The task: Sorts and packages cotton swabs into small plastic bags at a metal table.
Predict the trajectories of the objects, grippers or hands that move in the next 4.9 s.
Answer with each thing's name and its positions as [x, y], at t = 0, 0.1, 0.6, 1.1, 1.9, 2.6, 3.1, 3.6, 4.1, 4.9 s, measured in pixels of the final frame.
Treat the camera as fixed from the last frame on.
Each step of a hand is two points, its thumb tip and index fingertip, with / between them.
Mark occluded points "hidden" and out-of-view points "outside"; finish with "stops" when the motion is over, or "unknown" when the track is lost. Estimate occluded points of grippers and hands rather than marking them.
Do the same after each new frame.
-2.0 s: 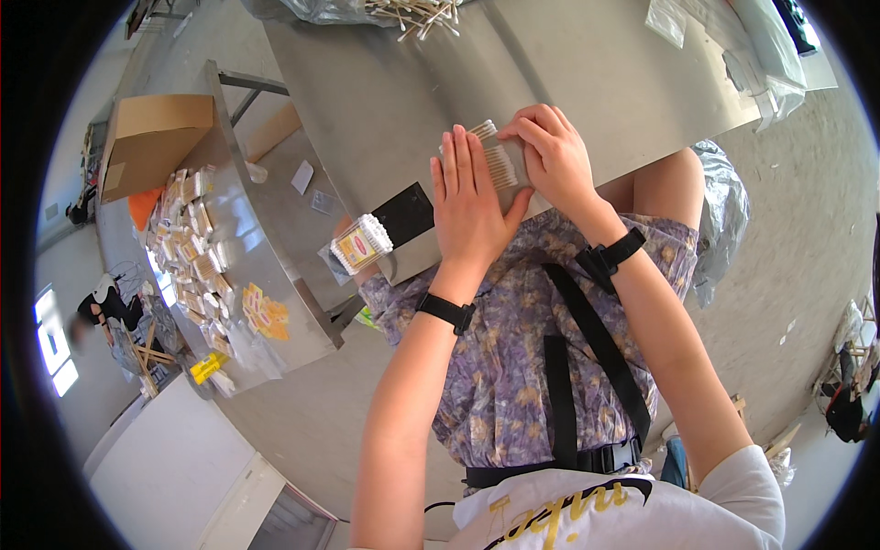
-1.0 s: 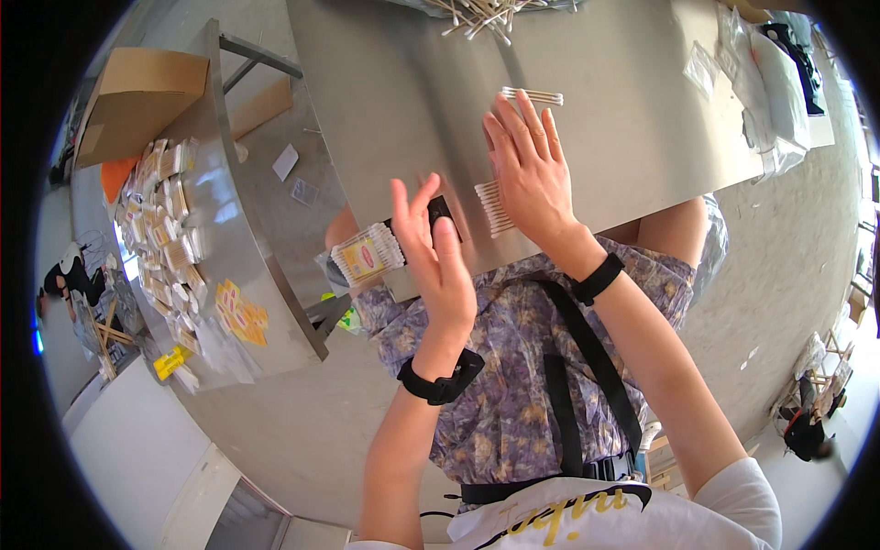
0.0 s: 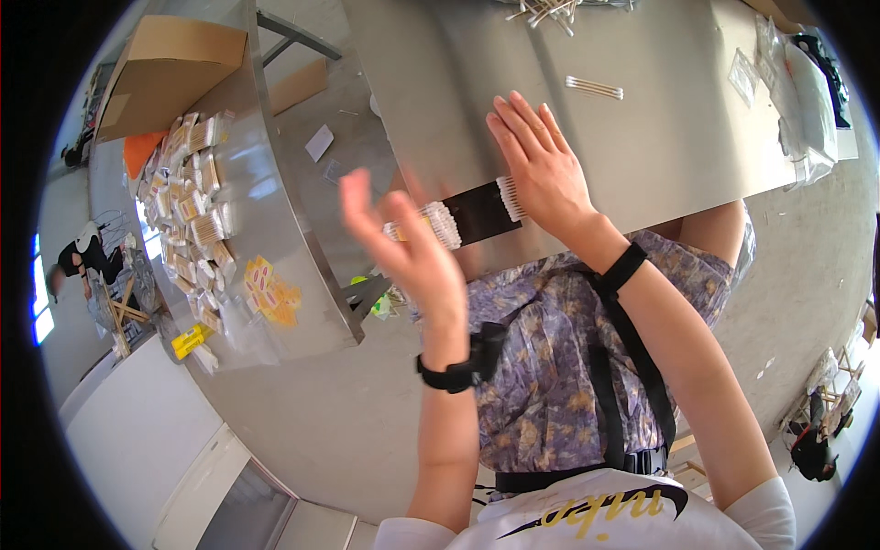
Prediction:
small labelled bag of cotton swabs: [429, 227] [429, 227] [432, 231] [427, 231] [425, 233] [354, 283] [623, 221] [609, 213] stops
aligned row of cotton swabs: [523, 194] [516, 195] [453, 225] hidden hidden hidden hidden hidden hidden hidden
left hand: [392, 194]/[347, 177] [357, 201]/[339, 191] [391, 194]/[404, 194] [432, 254]/[413, 213] [432, 220]/[422, 199] [365, 266]/[355, 265] [623, 246]/[610, 198] [591, 221]/[591, 196] [599, 227]/[608, 200] [604, 207]/[606, 190]
right hand: [510, 157]/[496, 115] [501, 159]/[487, 117] [445, 184]/[422, 145] [478, 168]/[458, 141] [571, 220]/[535, 178] [562, 285]/[540, 229] [616, 234]/[599, 183] [605, 231]/[588, 176] [618, 231]/[590, 185] [611, 208]/[582, 180]

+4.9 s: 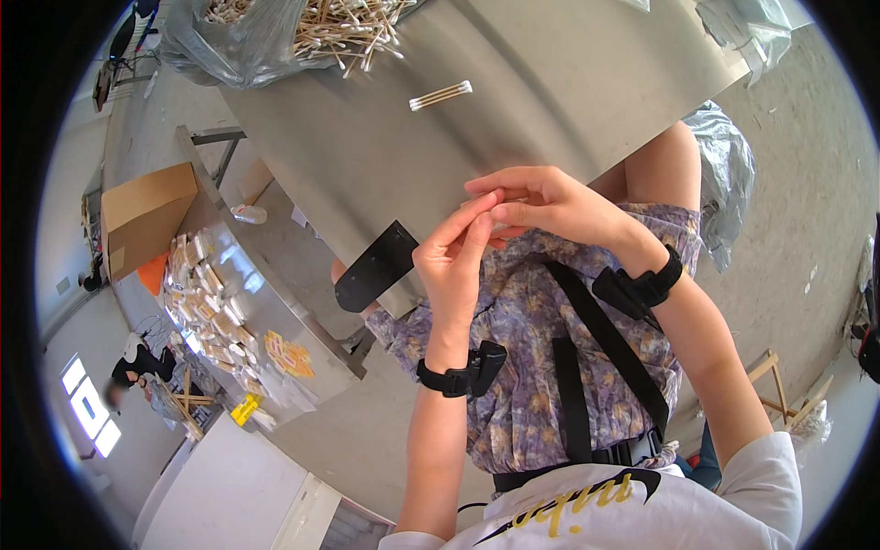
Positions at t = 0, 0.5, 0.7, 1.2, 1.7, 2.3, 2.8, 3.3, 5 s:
small labelled bag of cotton swabs: [500, 220] [485, 216] [489, 211] [493, 191] [497, 199] [503, 194] [501, 194] [496, 199] [510, 192]
left hand: [486, 213]/[491, 192] [464, 214]/[467, 185] [455, 229]/[443, 211] [469, 238]/[458, 225] [479, 254]/[452, 233] [484, 253]/[452, 228] [474, 250]/[445, 228] [474, 255]/[437, 221] [486, 197]/[485, 184]
right hand: [492, 212]/[469, 190] [486, 208]/[464, 184] [486, 220]/[465, 178] [492, 249]/[460, 191] [495, 237]/[474, 183] [492, 241]/[481, 179] [488, 241]/[476, 178] [485, 240]/[472, 181] [513, 172]/[508, 175]

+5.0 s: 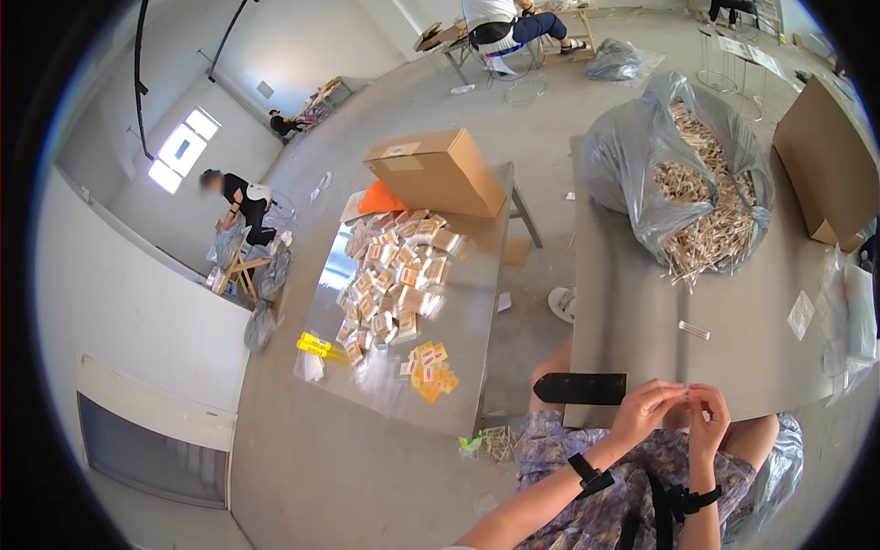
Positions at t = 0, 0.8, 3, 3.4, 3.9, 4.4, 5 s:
small labelled bag of cotton swabs: [683, 404] [667, 396] [600, 486] [596, 473] [412, 321] stops
left hand: [673, 398]/[680, 390] [662, 390]/[666, 386] [567, 491]/[563, 488] [578, 482]/[576, 462] [412, 346]/[411, 338] [404, 407]/[392, 400] [381, 390]/[379, 391]
right hand: [689, 396]/[686, 396] [681, 389]/[686, 389] [608, 487]/[611, 486] [605, 460]/[606, 458] [632, 449]/[631, 437] [631, 449]/[627, 440] [631, 458]/[629, 447]

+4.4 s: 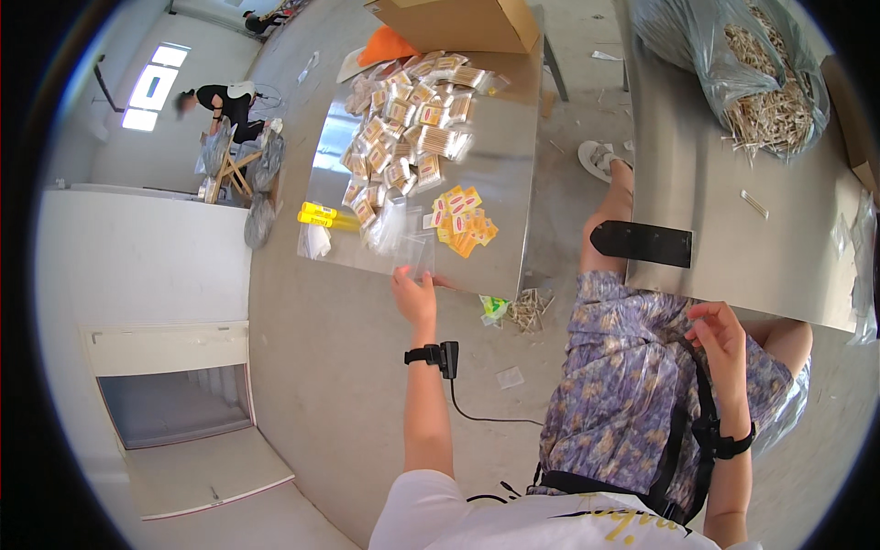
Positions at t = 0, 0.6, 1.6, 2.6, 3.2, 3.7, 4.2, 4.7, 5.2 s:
empty small clear plastic bag: hidden [389, 243] [641, 320] [650, 333] [639, 346] [650, 334] [566, 253] [605, 237] [619, 238]
left hand: [424, 273]/[410, 267] [398, 255]/[395, 256] [626, 353]/[627, 353] [629, 357]/[630, 354] [633, 358]/[629, 361] [641, 368]/[641, 348] [574, 266]/[570, 236] [599, 253]/[609, 210] [619, 264]/[634, 214]
right hand: [698, 324]/[693, 313] [698, 335]/[697, 321] [643, 374]/[652, 354] [644, 371]/[649, 365] [651, 369]/[650, 360] [669, 353]/[675, 342] [669, 346]/[679, 327] [679, 352]/[689, 329] [745, 322]/[753, 298]

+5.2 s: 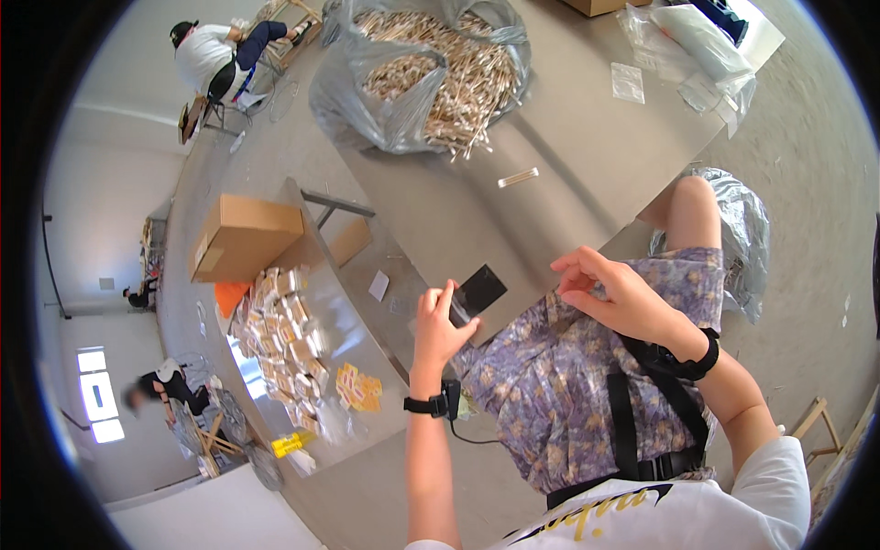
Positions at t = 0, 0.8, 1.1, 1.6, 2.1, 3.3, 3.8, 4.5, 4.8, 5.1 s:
small bunch of three cotton swabs: [517, 177] [517, 177] [524, 173] [536, 185] [549, 198] hidden hidden hidden hidden hidden
handful of loose cotton swabs: hidden [478, 69] [481, 80] [516, 171] [517, 183] [535, 225] [535, 230] [546, 215] [526, 234] [531, 232]
left hand: [475, 323]/[451, 282] [493, 86]/[483, 68] [479, 94]/[478, 83] [519, 220]/[524, 194] [525, 223]/[512, 207] [551, 245]/[513, 215] [543, 253]/[513, 226] [526, 237]/[523, 233] [516, 250]/[511, 241] [549, 253]/[514, 220]
right hand: [568, 295]/[560, 269] [538, 220]/[520, 206] [542, 219]/[527, 197] [555, 222]/[540, 203] [564, 221]/[560, 216] [555, 236]/[523, 203] [553, 224]/[528, 205] [567, 204]/[559, 199] [580, 173]/[574, 169] [565, 189]/[556, 178]

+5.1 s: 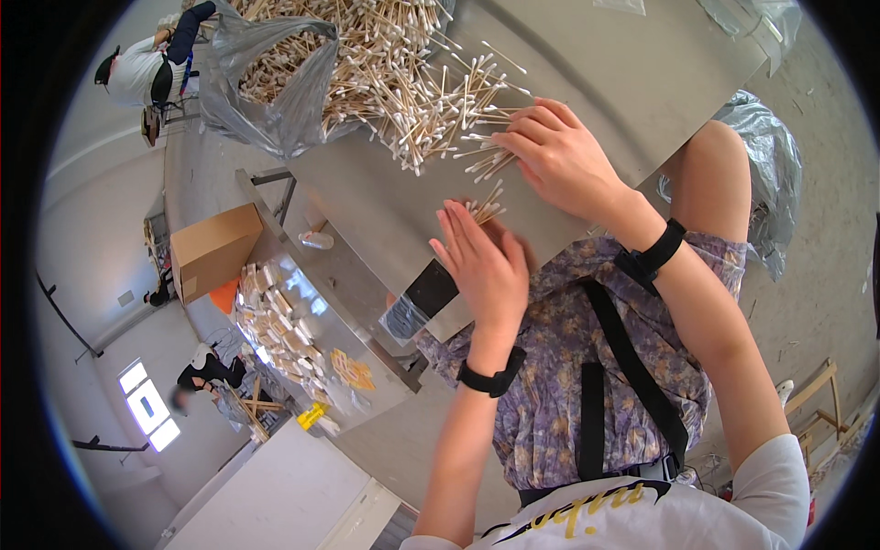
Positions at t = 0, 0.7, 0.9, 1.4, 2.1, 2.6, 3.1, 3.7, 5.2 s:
handful of loose cotton swabs: [481, 213] [488, 217] [483, 220] hidden hidden [497, 213] [486, 199] [475, 218] [501, 214]
left hand: [510, 233]/[457, 201] [553, 245]/[482, 209] [546, 239]/[460, 213] unknown
right hand: [521, 152]/[506, 138] [508, 171]/[501, 163] [501, 201]/[484, 190] [528, 164]/[505, 147] [529, 159]/[508, 145] [527, 163]/[507, 151] [526, 166]/[506, 153] [496, 255]/[467, 197] [513, 168]/[507, 127]

